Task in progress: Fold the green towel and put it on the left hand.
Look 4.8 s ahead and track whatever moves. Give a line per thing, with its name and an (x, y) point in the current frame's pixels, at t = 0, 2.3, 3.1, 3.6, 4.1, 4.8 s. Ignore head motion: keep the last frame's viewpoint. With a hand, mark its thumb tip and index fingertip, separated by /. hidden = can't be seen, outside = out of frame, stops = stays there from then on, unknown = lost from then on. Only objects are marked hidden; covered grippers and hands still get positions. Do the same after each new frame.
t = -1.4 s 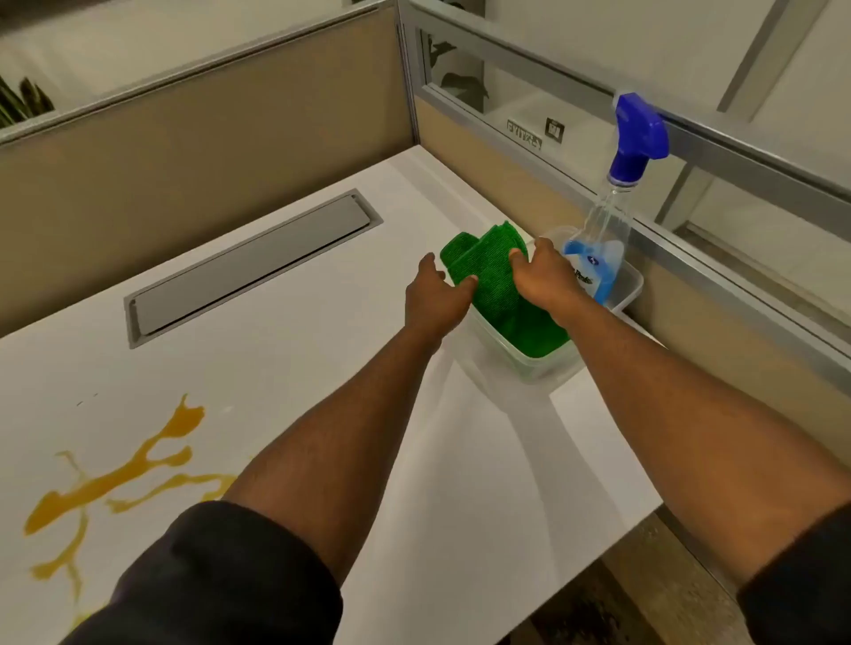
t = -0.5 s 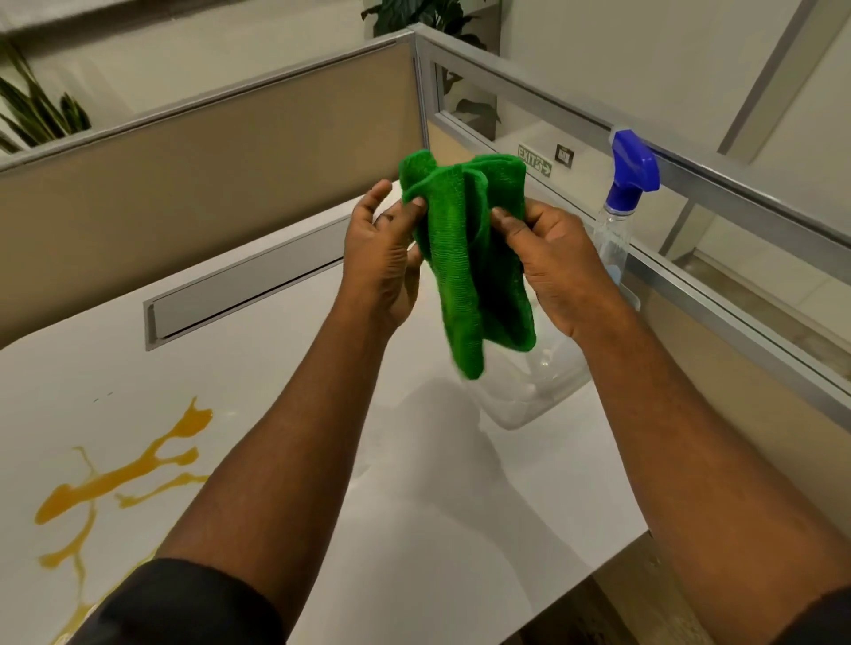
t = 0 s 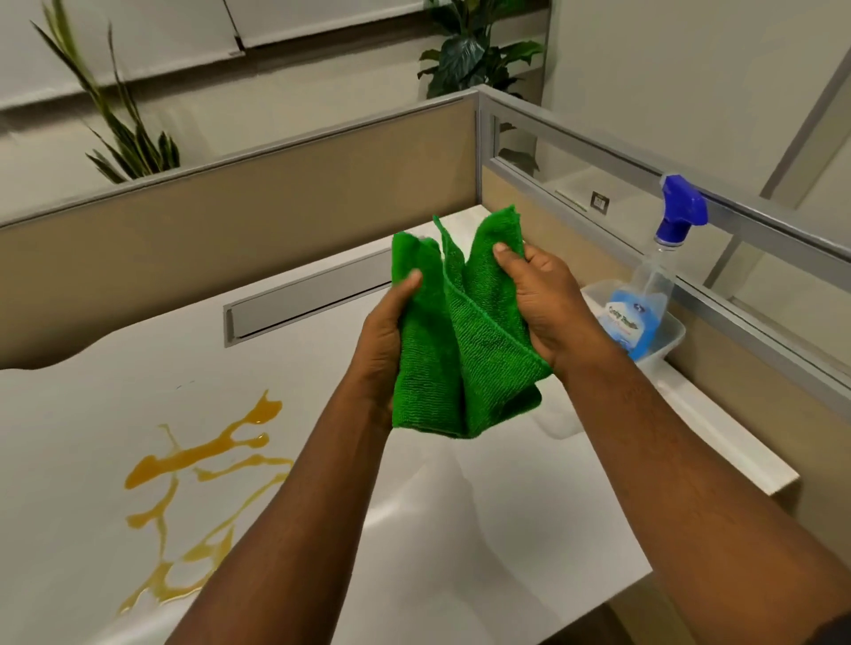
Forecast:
green towel: (465, 330) (364, 363) (340, 305) (332, 396) (349, 411) (367, 411)
right hand: (494, 248)/(478, 254) (327, 423)/(332, 356) (344, 386)/(322, 342) (236, 504)/(228, 444) (413, 409)/(401, 399) (536, 341)/(542, 364)

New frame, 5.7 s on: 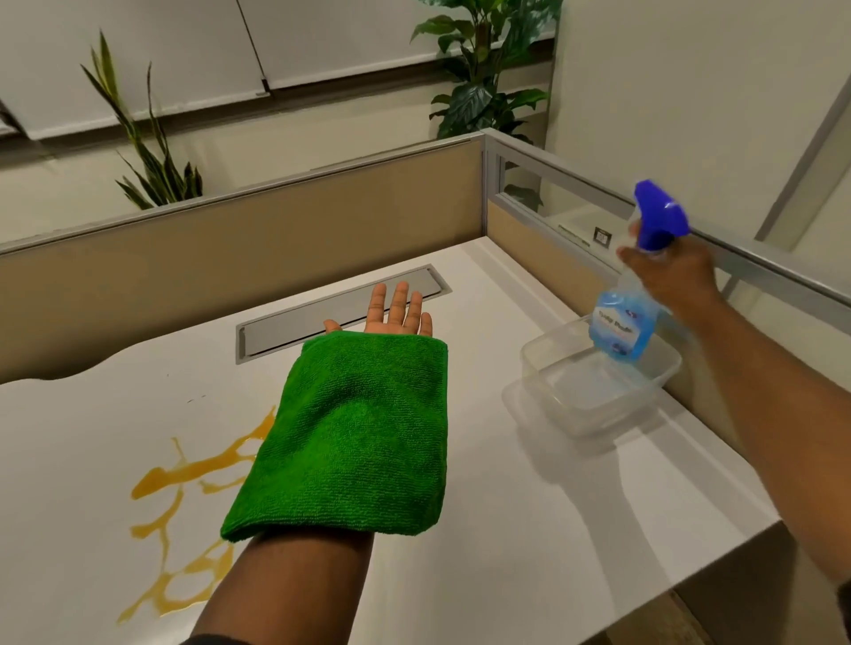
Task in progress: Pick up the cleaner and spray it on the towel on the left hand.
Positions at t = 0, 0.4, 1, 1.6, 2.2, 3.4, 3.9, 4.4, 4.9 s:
green towel: (354, 436) (320, 430) (258, 422) (243, 428) (257, 429) (245, 389) (258, 408) (244, 401) (232, 391)
blue spray cleaner bottle: (637, 282) (558, 317) (381, 511) (371, 521) (355, 483) (313, 566) (314, 495) (358, 472) (317, 548)
left hand: (329, 313)/(389, 281) (279, 318)/(340, 279) (183, 315)/(251, 262) (173, 323)/(238, 273) (199, 315)/(266, 275) (170, 286)/(237, 241) (195, 297)/(264, 255) (164, 290)/(235, 245) (152, 284)/(224, 237)
right hand: (620, 246)/(634, 240) (519, 280)/(510, 233) (333, 475)/(308, 460) (336, 478)/(298, 457) (310, 432)/(295, 416) (281, 527)/(253, 490) (264, 440)/(264, 416) (315, 417)/(302, 393) (275, 496)/(267, 466)

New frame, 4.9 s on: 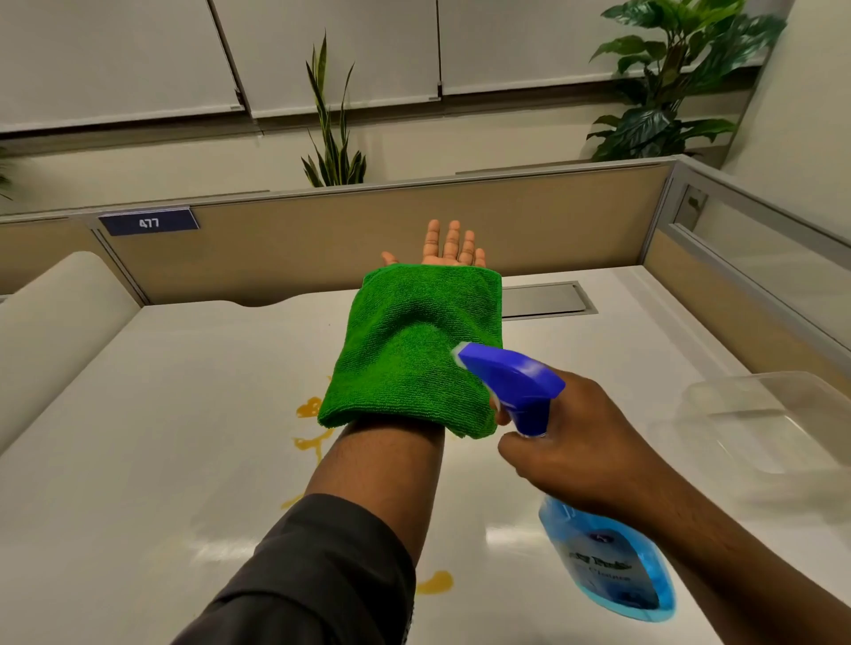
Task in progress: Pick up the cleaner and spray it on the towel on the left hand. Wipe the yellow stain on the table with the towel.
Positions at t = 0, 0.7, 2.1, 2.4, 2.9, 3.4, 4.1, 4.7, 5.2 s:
green towel: (419, 348) (417, 369) (442, 379) (458, 399) (441, 447) (425, 494) (311, 416) (297, 372) (300, 406)
blue spray cleaner bottle: (572, 489) (760, 482) outside outside outside hidden hidden hidden hidden
left hand: (389, 244)/(447, 216) (407, 273)/(460, 245) (443, 284)/(497, 262) (448, 295)/(504, 274) (418, 330)/(476, 307) (365, 486)/(381, 494) (254, 381)/(267, 375) (243, 375)/(259, 360) (221, 402)/(218, 389)
right hand: (509, 439)/(506, 412) (728, 443)/(751, 402) outside (777, 436)/(770, 444) (509, 404)/(486, 400) (469, 432)/(459, 432) (350, 391)/(347, 379) (348, 379)/(339, 366) (334, 386)/(329, 367)

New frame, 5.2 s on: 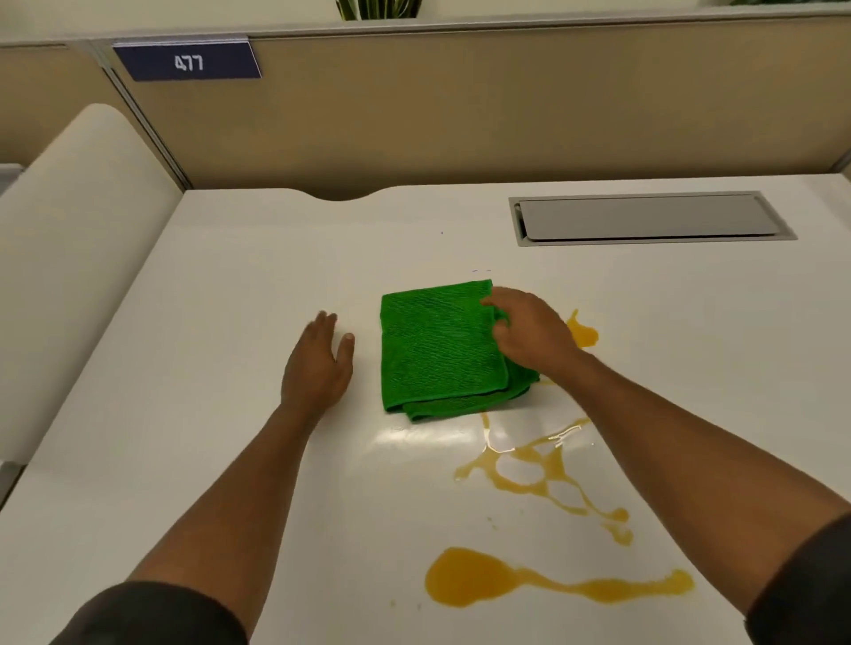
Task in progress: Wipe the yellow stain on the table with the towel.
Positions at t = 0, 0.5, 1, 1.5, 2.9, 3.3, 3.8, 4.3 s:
green towel: (449, 348) (453, 346) (491, 327) (547, 324) (478, 378) (491, 385) (682, 410) (521, 419)
left hand: (347, 338)/(333, 317) (349, 349)/(327, 324) (348, 350)/(327, 325) (347, 351)/(326, 325) (337, 350)/(327, 325) (335, 348)/(330, 332) (341, 388)/(324, 357) (340, 436)/(327, 403)
right hand: (497, 326)/(482, 300) (395, 353)/(410, 312) (451, 327)/(453, 297) (508, 321)/(512, 293) (424, 380)/(445, 341) (452, 385)/(460, 348) (628, 389)/(648, 361) (463, 420)/(474, 376)

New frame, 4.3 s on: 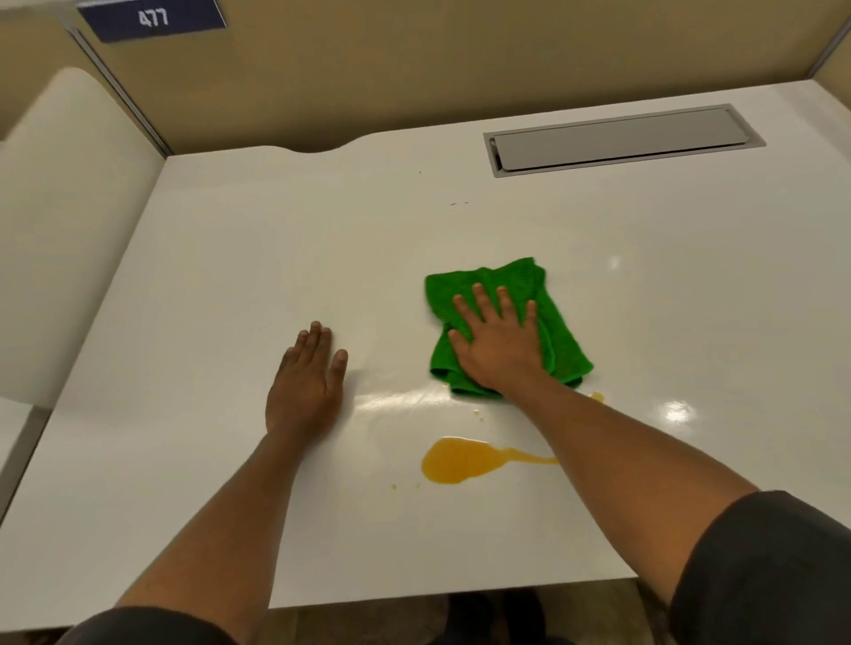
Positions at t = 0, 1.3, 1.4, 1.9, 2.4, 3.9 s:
green towel: (501, 327) (668, 365) (639, 364) (426, 391) (436, 421) (508, 453)
left hand: (335, 355)/(322, 331) (349, 428)/(324, 391) (347, 429)/(324, 391) (326, 430)/(312, 389) (310, 421)/(300, 390) (295, 465)/(284, 425)
right hand: (448, 331)/(456, 295) (604, 353)/(623, 318) (568, 354)/(586, 316) (368, 407)/(376, 357) (387, 436)/(390, 386) (461, 444)/(479, 403)

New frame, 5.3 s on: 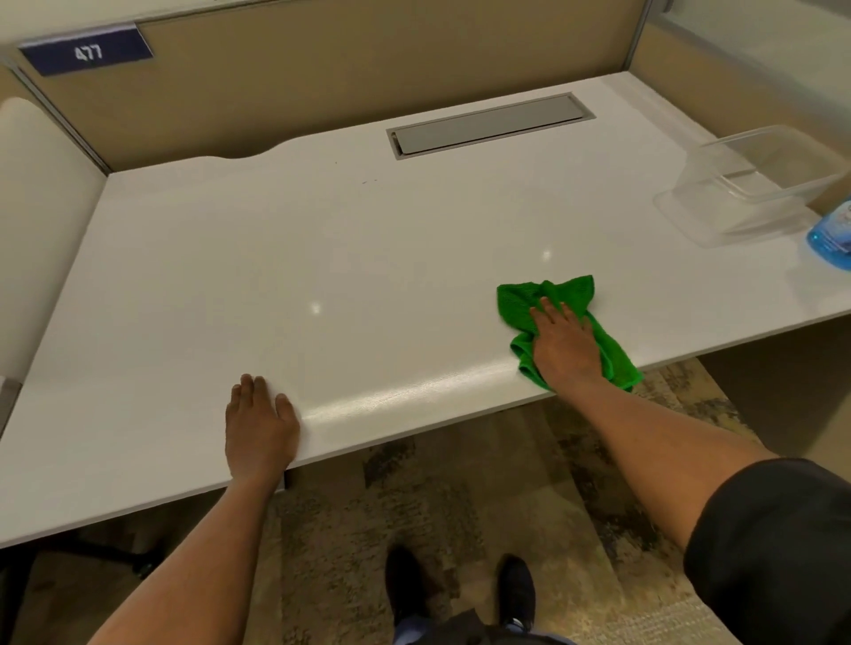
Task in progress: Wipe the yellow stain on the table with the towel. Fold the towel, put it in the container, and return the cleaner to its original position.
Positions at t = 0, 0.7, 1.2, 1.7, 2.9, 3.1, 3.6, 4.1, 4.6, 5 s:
green towel: (564, 332) (480, 399) (353, 441) (371, 403) (447, 251) (466, 240) (599, 235) (767, 178) (771, 133) (735, 169)
left hand: (276, 397)/(252, 381) (280, 405)/(269, 400) (238, 456)/(241, 446) (271, 402)/(273, 396) (456, 179)/(467, 200) (482, 190)/(530, 225) (553, 236)/(543, 230) (765, 190)/(743, 180) (792, 144)/(750, 116) (759, 170)/(728, 175)
right hand: (537, 336)/(537, 305) (454, 410)/(443, 375) (329, 438)/(319, 413) (368, 346)/(343, 362) (473, 187)/(449, 196) (486, 185)/(474, 186) (665, 177)/(627, 185) (813, 102)/(798, 115) (760, 110)/(769, 94) (716, 162)/(730, 152)

